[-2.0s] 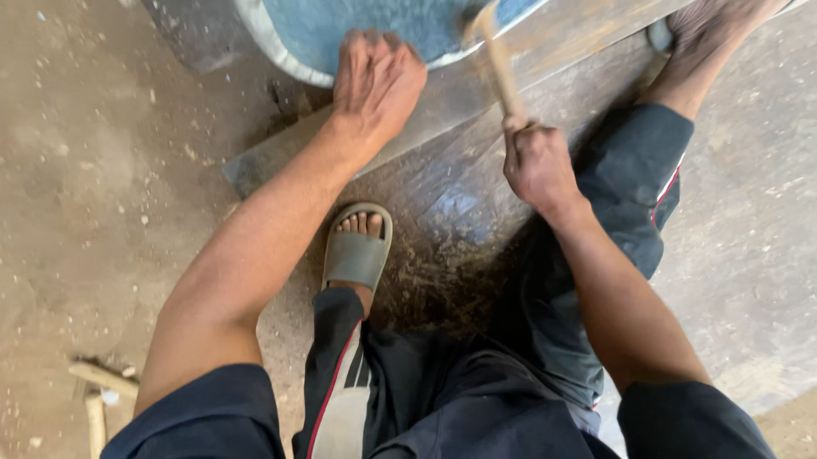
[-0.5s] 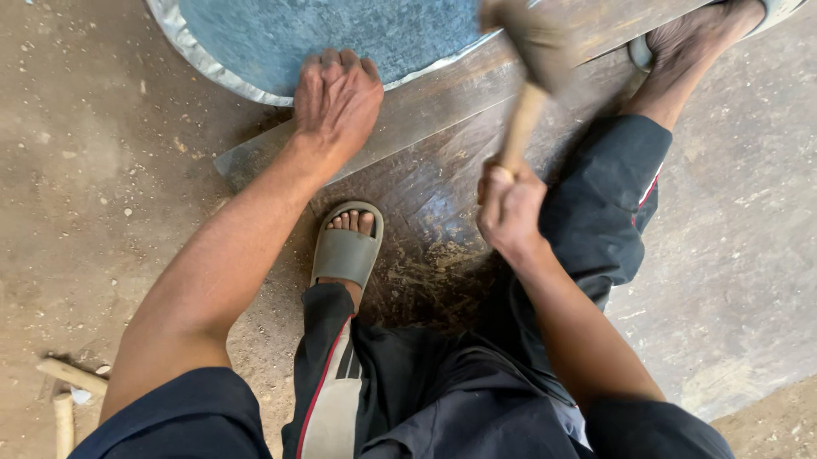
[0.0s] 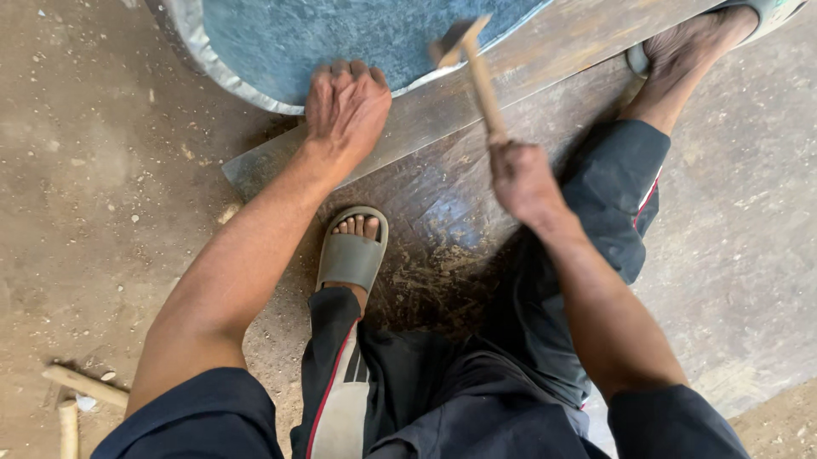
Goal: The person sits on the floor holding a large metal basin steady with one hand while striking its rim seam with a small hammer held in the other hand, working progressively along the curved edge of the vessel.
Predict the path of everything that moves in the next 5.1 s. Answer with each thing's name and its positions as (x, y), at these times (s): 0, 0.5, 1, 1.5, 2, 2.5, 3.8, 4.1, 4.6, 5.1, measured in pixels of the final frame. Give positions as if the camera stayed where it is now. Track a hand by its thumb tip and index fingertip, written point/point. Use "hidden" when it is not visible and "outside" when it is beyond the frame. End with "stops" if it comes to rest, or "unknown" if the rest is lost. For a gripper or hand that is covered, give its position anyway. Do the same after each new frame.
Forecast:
small wooden-handled hammer: (481, 80) (534, 54) (512, 64) (489, 59) (496, 88) (523, 76) (539, 66) (530, 55) (470, 78) (480, 73)
large blue-grey metal basin: (351, 31) (343, 35) (353, 39) (362, 31) (351, 42) (349, 37) (338, 48) (342, 44) (348, 32) (341, 52)
left hand: (360, 94)/(357, 93) (366, 93)/(365, 92) (370, 95)/(367, 92) (372, 94)/(371, 91) (371, 91)/(371, 91) (372, 90)/(372, 90) (374, 96)/(374, 96) (375, 99)/(376, 94) stops
right hand: (493, 144)/(498, 175) (523, 125)/(515, 156) (496, 135)/(497, 163) (498, 127)/(504, 160) (495, 153)/(490, 191) (507, 164)/(493, 194) (505, 134)/(501, 162) (509, 126)/(504, 153) (483, 135)/(490, 161) (482, 136)/(490, 166)

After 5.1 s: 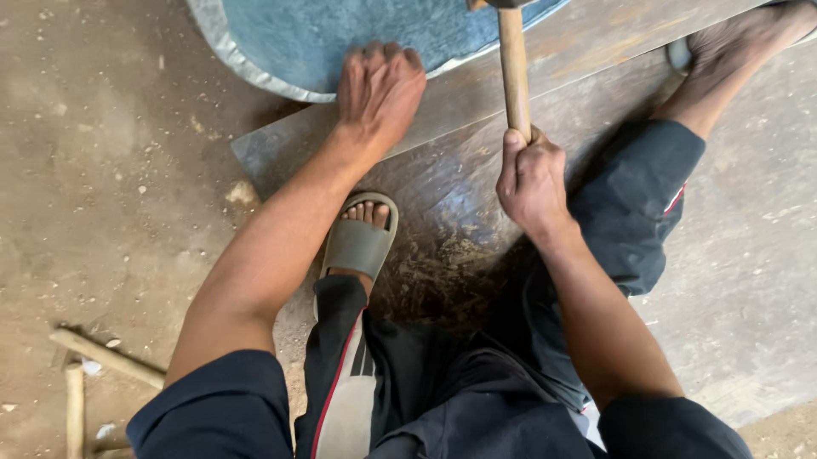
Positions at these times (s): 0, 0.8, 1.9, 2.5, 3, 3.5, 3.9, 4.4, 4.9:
small wooden-handled hammer: (513, 59) (542, 100) (561, 52) (540, 42) (488, 74) (491, 73) (514, 70) (611, 91) (469, 86)
large blue-grey metal basin: (364, 26) (343, 17) (345, 21) (359, 17) (368, 16) (359, 3) (338, 17) stops
left hand: (398, 74)/(400, 70) (368, 92)/(371, 79) (380, 85)/(382, 81) (383, 86)/(385, 75) (386, 81)/(388, 73) (371, 88)/(369, 73) (356, 97)/(358, 82) (362, 88)/(362, 83) (367, 90)/(368, 78)
right hand: (509, 127)/(513, 160) (505, 157)/(498, 185) (523, 131)/(518, 160) (528, 114)/(523, 147) (496, 128)/(502, 153) (502, 128)/(511, 154) (504, 151)/(494, 174) (531, 161)/(518, 175) (487, 143)/(496, 177)

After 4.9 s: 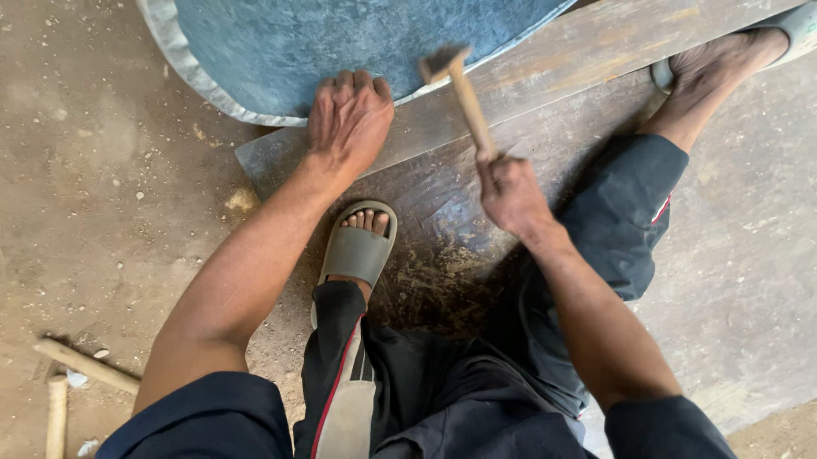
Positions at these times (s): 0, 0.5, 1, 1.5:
small wooden-handled hammer: (467, 102) (518, 60) (524, 80) (486, 65)
large blue-grey metal basin: (345, 36) (349, 40) (350, 47) (369, 29)
right hand: (484, 155)/(492, 189) (513, 137)/(507, 166) (499, 141)/(493, 170) (499, 123)/(499, 151)

